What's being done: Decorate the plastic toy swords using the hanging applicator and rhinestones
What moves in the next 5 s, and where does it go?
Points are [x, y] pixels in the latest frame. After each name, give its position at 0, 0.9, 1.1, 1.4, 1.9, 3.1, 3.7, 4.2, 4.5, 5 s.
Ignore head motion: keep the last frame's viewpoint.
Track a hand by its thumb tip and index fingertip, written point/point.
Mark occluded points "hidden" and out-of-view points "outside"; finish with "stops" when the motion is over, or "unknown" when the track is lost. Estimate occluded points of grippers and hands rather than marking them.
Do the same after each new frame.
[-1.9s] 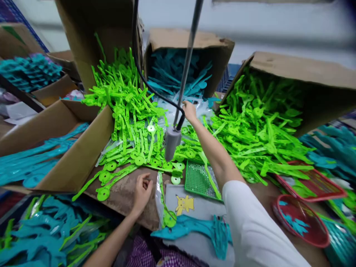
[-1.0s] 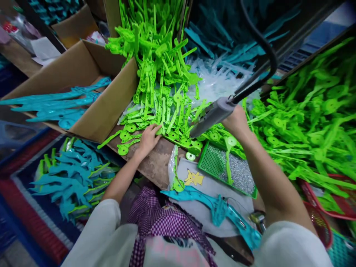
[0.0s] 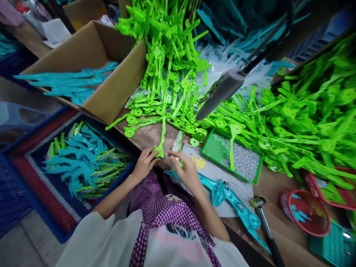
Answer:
green plastic arm with round end: hidden [178, 143] [178, 143] [178, 143] [178, 143] [178, 143] [174, 158] [184, 161] [175, 159] [175, 157]
green plastic arm with round end: [162, 141] [162, 141] [162, 141] [162, 141] [162, 141] [152, 129] [151, 131] stops
green plastic arm with round end: [138, 128] [147, 132] [147, 132] [147, 132] [147, 132] [140, 125] [144, 131] stops
clear plastic blade insert: [176, 145] [176, 145] [176, 145] [176, 145] [176, 145] [176, 145] [176, 145] [173, 155] [171, 153] [172, 157]
left hand: [159, 158]/[161, 153] [139, 138]/[137, 137] [131, 130]/[132, 126] [133, 124]/[135, 124] [138, 126]/[138, 125] [141, 126]/[138, 125] [163, 165]/[161, 166] [176, 138]/[179, 133] [168, 140]/[172, 135] [173, 145]/[178, 140]
right hand: [171, 157]/[165, 152] [157, 167]/[153, 163] [159, 168]/[155, 164] [160, 174]/[155, 170] [187, 154]/[185, 145] [145, 141]/[148, 135] [172, 166]/[168, 160] [187, 166]/[182, 164] [179, 165]/[175, 165] [179, 165]/[177, 160]

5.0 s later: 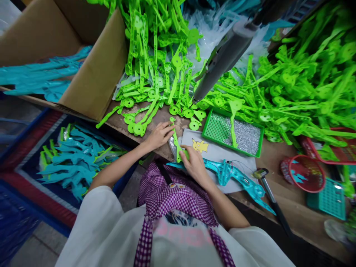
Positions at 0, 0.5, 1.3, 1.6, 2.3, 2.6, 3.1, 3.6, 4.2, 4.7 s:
grey hanging electric screwdriver: [224, 59] [224, 59] [224, 59] [224, 59] [224, 59] [224, 59] [224, 59] [227, 60] [256, 80] [256, 83]
left hand: [172, 132]/[176, 127] [173, 132]/[176, 127] [176, 136]/[177, 128] [176, 134]/[176, 129] [175, 120]/[171, 117] [175, 117]/[172, 119] [176, 124]/[172, 121] stops
right hand: [181, 151]/[179, 147] [184, 162]/[179, 155] [185, 164]/[179, 157] [185, 163]/[179, 157] [184, 164]/[178, 158] [185, 164]/[178, 158] [188, 161]/[182, 152] [210, 70]/[209, 73] [244, 82]/[231, 89] [246, 85]/[231, 91]

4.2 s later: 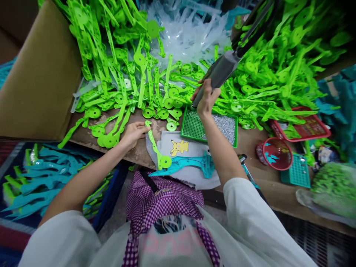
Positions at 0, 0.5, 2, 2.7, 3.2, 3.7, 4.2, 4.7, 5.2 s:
grey hanging electric screwdriver: [218, 76] [219, 79] [154, 89] [204, 69] [238, 100] [241, 80] [231, 86] [240, 85] [171, 116]
green plastic arm with round end: [157, 150] [157, 150] [158, 151] [158, 151] [156, 145] [158, 139] [160, 143] stops
clear plastic blade insert: [150, 147] [150, 147] [152, 150] [152, 149] [150, 135] [153, 130] [155, 142] stops
left hand: [152, 129]/[147, 125] [152, 129]/[147, 125] [154, 128]/[149, 126] [152, 129]/[147, 122] [168, 162]/[168, 156] [169, 155]/[169, 151] [173, 163]/[175, 154] [166, 169]/[173, 158] [164, 168]/[174, 158]
right hand: [207, 78]/[198, 85] [210, 81]/[199, 87] [143, 95]/[138, 100] [188, 88]/[176, 86] [217, 107]/[201, 105] [223, 86]/[210, 90] [215, 89]/[203, 91] [230, 87]/[212, 88] [153, 127]/[152, 125]

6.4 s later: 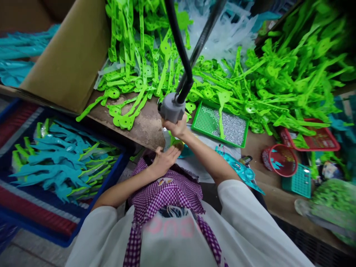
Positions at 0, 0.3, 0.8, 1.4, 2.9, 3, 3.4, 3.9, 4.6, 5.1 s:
grey hanging electric screwdriver: [234, 84] [241, 82] [257, 85] [257, 86] [226, 130] [213, 131] [224, 124] [242, 113] [324, 58] [324, 58]
green plastic arm with round end: [173, 139] [171, 132] [171, 131] [171, 131] [173, 143] hidden hidden hidden [163, 124] [162, 118]
teal plastic toy body: [220, 154] [220, 154] [220, 154] [220, 154] [220, 154] [220, 154] [220, 154] [220, 154] [211, 158] [207, 155]
clear plastic blade insert: [166, 136] [166, 130] [166, 128] [166, 128] hidden hidden hidden hidden [160, 120] [159, 115]
left hand: [171, 157]/[182, 149] [168, 156]/[183, 146] [171, 157]/[181, 147] [169, 158]/[181, 148] [179, 140]/[179, 139] unknown

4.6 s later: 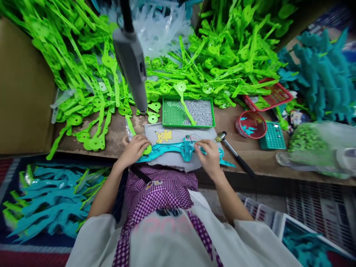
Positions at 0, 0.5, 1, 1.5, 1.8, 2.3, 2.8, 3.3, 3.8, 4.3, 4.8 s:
green plastic arm with flared round end: [183, 99] [183, 99] [183, 99] [183, 99] [183, 99] [183, 99] [183, 99] [183, 99] [184, 96] [200, 100] [170, 86]
left hand: [148, 143]/[152, 145] [146, 142]/[149, 144] [146, 142]/[148, 143] [205, 154]/[205, 157] [201, 150]/[201, 154] [196, 156]/[191, 152] unknown
right hand: [190, 145]/[188, 144] [202, 134]/[201, 139] [221, 149]/[220, 153] [227, 165]/[221, 164] [231, 177]/[225, 182] [245, 151]/[242, 151] [233, 168]/[231, 162] [202, 165]/[195, 164] [187, 110]/[189, 105] [204, 101]/[199, 103] [193, 84]/[188, 82]

